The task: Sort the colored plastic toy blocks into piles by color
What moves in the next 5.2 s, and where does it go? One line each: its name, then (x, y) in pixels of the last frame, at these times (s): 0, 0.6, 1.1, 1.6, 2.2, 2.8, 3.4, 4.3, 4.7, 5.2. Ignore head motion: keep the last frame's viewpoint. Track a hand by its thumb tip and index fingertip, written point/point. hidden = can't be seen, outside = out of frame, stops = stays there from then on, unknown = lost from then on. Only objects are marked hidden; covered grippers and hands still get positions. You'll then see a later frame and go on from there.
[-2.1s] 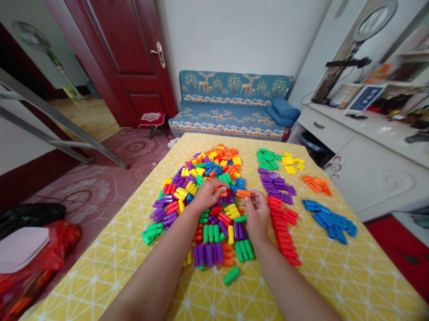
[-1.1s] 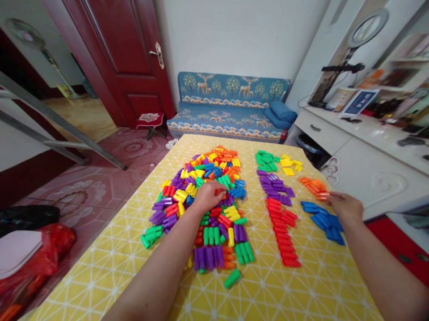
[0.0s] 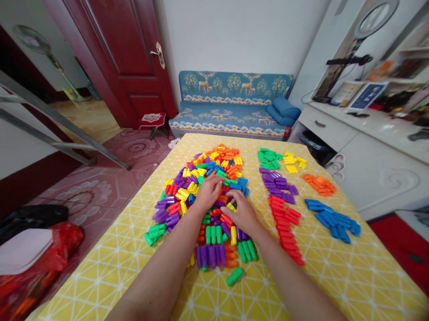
orange plastic block: (223, 199) (222, 203) (257, 186) (328, 187) hidden hidden hidden hidden hidden hidden
red plastic block: (297, 259) (297, 259) (297, 259) (297, 259) (320, 240) (298, 218) (288, 204) stops
left hand: (222, 181)/(227, 182) (222, 183)/(227, 183) (222, 184)/(227, 184) (222, 184)/(227, 184) (223, 185)/(227, 185) (223, 185)/(227, 187) (222, 186)/(227, 187) (232, 196)/(233, 195) (218, 258)/(227, 230) (225, 222)/(229, 197)
right hand: (224, 207)/(225, 195) (226, 209)/(224, 201) (262, 186)/(264, 181) (319, 187)/(322, 184) (307, 238)/(308, 228) (290, 220)/(295, 215) (294, 220)/(290, 215) (298, 220)/(294, 221) stops

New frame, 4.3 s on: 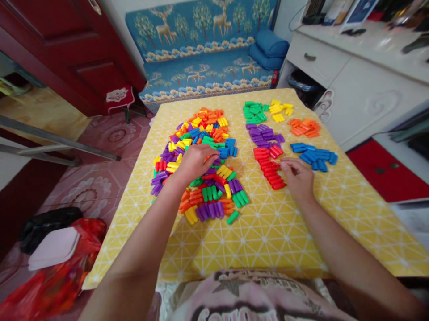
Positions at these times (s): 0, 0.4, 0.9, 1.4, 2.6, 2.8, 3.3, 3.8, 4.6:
bunch of blue plastic blocks: (228, 151) (228, 151) (228, 151) (228, 151) (219, 150) (218, 154) (274, 142) (309, 154) (309, 156)
left hand: (219, 157)/(221, 156) (217, 209)/(221, 187) (219, 181)/(218, 159) (213, 170)/(216, 158) (221, 170)/(215, 150) (218, 169)/(217, 156) stops
right hand: (283, 163)/(280, 165) (284, 162)/(280, 165) (284, 163)/(280, 165) (267, 169)/(262, 166) (217, 154)/(216, 148) (219, 159)/(218, 153) (278, 143)/(280, 135) (303, 161)/(300, 166) (227, 156)/(216, 147)

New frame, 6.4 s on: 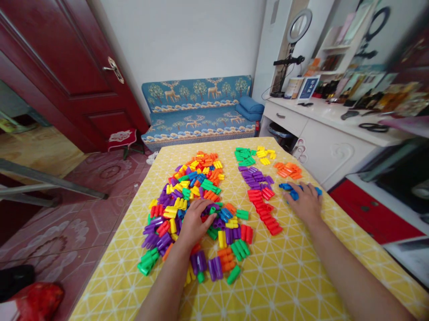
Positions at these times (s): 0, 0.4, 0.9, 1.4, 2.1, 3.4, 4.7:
blue plastic block: (225, 215) (225, 215) (220, 217) (229, 210) (294, 195) (290, 199) hidden
bunch of green plastic blocks: (210, 186) (210, 186) (210, 186) (210, 186) (210, 186) (209, 186) (218, 195)
left hand: (215, 214)/(215, 203) (211, 210)/(211, 196) (205, 206)/(207, 200) (214, 212)/(217, 208) (213, 212)/(217, 209) (212, 212)/(216, 209) (209, 208)/(210, 201)
right hand: (286, 192)/(290, 184) (279, 191)/(279, 182) (224, 220)/(213, 213) (233, 211)/(229, 206) (295, 193)/(292, 188) (223, 192)/(209, 184) (219, 193)/(216, 190)

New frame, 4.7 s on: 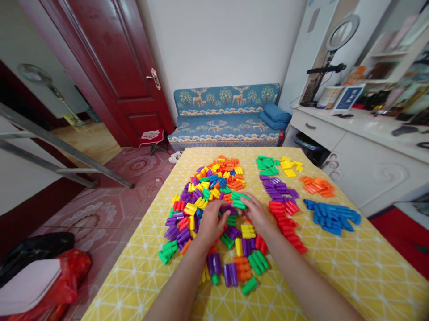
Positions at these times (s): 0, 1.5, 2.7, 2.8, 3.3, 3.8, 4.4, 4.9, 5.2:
bunch of green plastic blocks: (239, 201) (230, 212) (231, 212) (232, 211) (266, 175) (273, 160) (270, 165) stops
right hand: (240, 198)/(236, 196) (232, 213)/(232, 205) (230, 217)/(230, 206) (230, 217)/(229, 208) (265, 177)/(268, 176) (274, 159)/(274, 160) (280, 165)/(280, 163) (258, 202)/(254, 198) (271, 231)/(253, 224)

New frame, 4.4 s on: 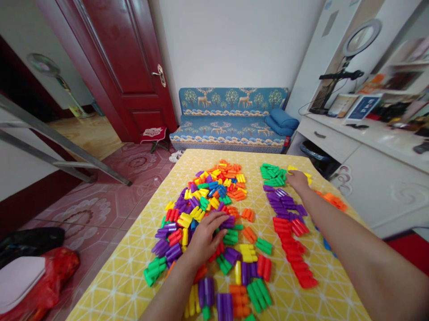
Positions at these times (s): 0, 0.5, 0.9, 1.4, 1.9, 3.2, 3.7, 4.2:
bunch of green plastic blocks: (264, 246) (264, 246) (263, 247) (236, 234) (236, 232) (268, 203) (280, 174) (276, 174)
left hand: (226, 230)/(231, 217) (225, 230)/(232, 222) (225, 231)/(232, 225) (224, 230)/(232, 226) (227, 232)/(232, 225) (227, 233)/(232, 229) stops
right hand: (287, 175)/(286, 173) (262, 219)/(257, 214) (274, 255)/(254, 243) (239, 238)/(233, 226) (234, 237)/(232, 225) (264, 198)/(265, 195) (297, 159)/(290, 164) (286, 169)/(282, 169)

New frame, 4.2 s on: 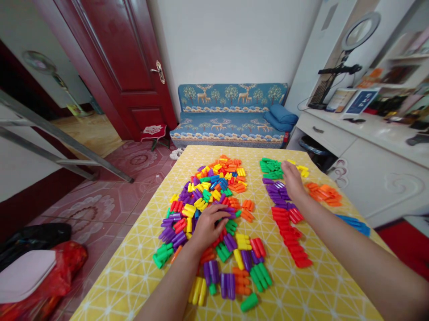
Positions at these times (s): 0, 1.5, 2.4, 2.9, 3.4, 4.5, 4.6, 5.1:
bunch of orange plastic blocks: (233, 164) (237, 165) (235, 179) (229, 188) (229, 188) hidden hidden hidden
orange plastic block: hidden hidden (239, 160) (239, 160) (239, 160) (241, 164) (244, 169) (242, 181)
heap of mixed-color plastic blocks: (209, 218) (215, 218) (213, 221) (211, 219) (215, 223) (217, 218) (217, 218) (216, 224)
left hand: (227, 219)/(232, 217) (238, 172)/(241, 166) (241, 182)/(236, 179) (239, 164)/(235, 164) (231, 165)/(229, 164) (246, 176)/(245, 169) (243, 177)/(246, 174) (227, 205)/(234, 204)
right hand: (284, 162)/(280, 162) (239, 210)/(238, 204) (242, 207)/(239, 204) (253, 204)/(245, 206) (251, 205)/(244, 207) (252, 204)/(244, 208) (252, 204)/(244, 207) (253, 204)/(253, 198)

